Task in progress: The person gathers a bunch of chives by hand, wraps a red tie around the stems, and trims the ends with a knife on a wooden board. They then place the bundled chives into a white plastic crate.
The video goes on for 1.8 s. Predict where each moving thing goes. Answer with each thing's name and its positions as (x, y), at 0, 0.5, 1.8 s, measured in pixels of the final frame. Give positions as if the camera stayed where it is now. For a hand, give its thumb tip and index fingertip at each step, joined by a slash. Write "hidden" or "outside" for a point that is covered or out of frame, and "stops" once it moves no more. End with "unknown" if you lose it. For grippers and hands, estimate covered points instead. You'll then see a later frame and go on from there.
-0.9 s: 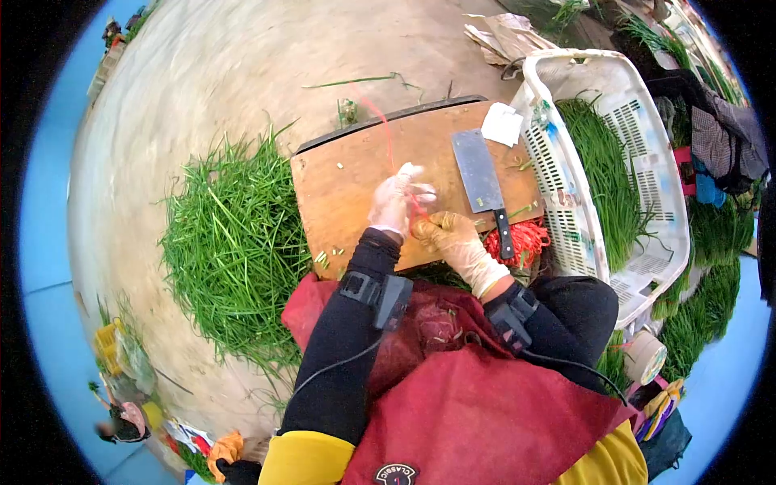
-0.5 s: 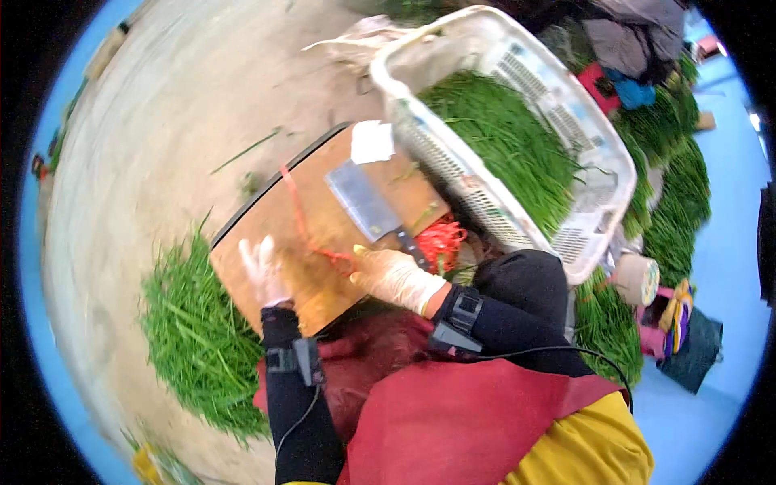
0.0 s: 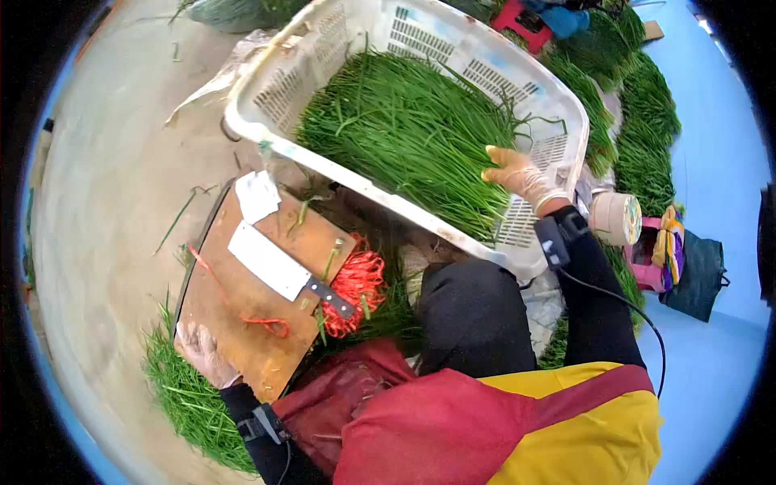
bunch of green chives: hidden (458, 163) (445, 181)
left hand: (201, 328)/(183, 319) (214, 319)/(189, 311) (226, 309)/(199, 297)
right hand: (482, 172)/(490, 146) (485, 192)/(494, 142) (468, 221)/(482, 187)

